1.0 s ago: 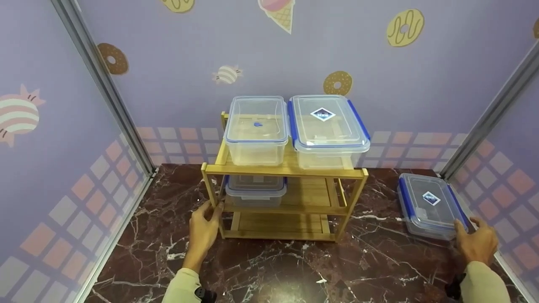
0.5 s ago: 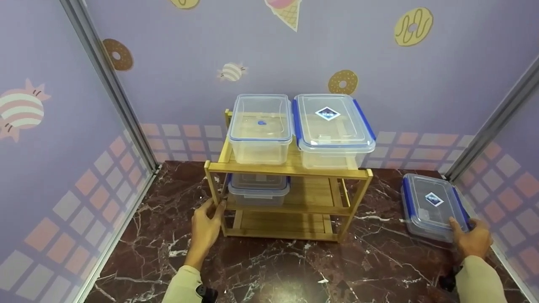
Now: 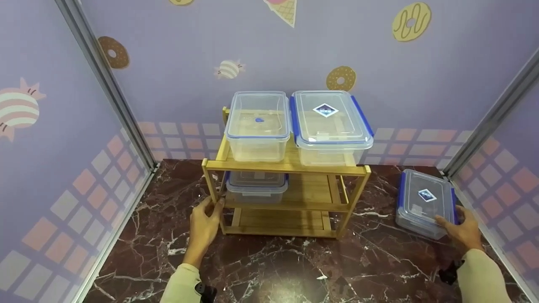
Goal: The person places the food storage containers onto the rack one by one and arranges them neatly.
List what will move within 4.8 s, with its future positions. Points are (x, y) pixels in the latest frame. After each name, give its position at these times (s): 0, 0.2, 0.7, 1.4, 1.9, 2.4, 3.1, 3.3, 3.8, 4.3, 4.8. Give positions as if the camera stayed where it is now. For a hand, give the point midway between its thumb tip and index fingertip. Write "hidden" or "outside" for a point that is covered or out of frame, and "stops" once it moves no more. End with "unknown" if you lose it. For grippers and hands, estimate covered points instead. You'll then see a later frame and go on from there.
clear food container with blue clips and diamond label: (426, 203) (422, 205) (413, 213) (403, 216) (399, 221) (390, 225) (396, 227) (402, 228) (406, 242) (395, 252) (369, 257)
right hand: (444, 208) (439, 208) (423, 215) (417, 218) (414, 223) (407, 225) (417, 228) (423, 230) (430, 245) (424, 259) (401, 265)

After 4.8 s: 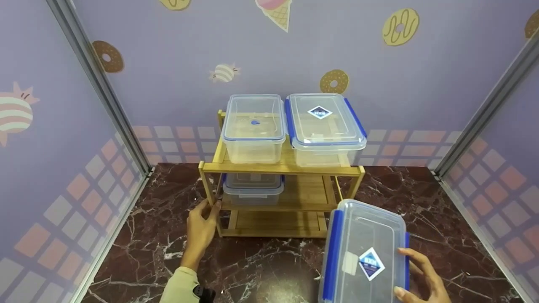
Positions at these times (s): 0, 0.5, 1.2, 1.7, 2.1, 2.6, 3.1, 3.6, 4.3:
clear food container with blue clips and diamond label: (365, 256) (329, 250) (317, 225) (319, 218) (318, 213) (319, 208) (318, 203) (318, 197) hidden
right hand: (396, 262) (357, 246) (340, 215) (337, 208) (335, 207) (335, 213) (338, 208) (337, 208) unknown

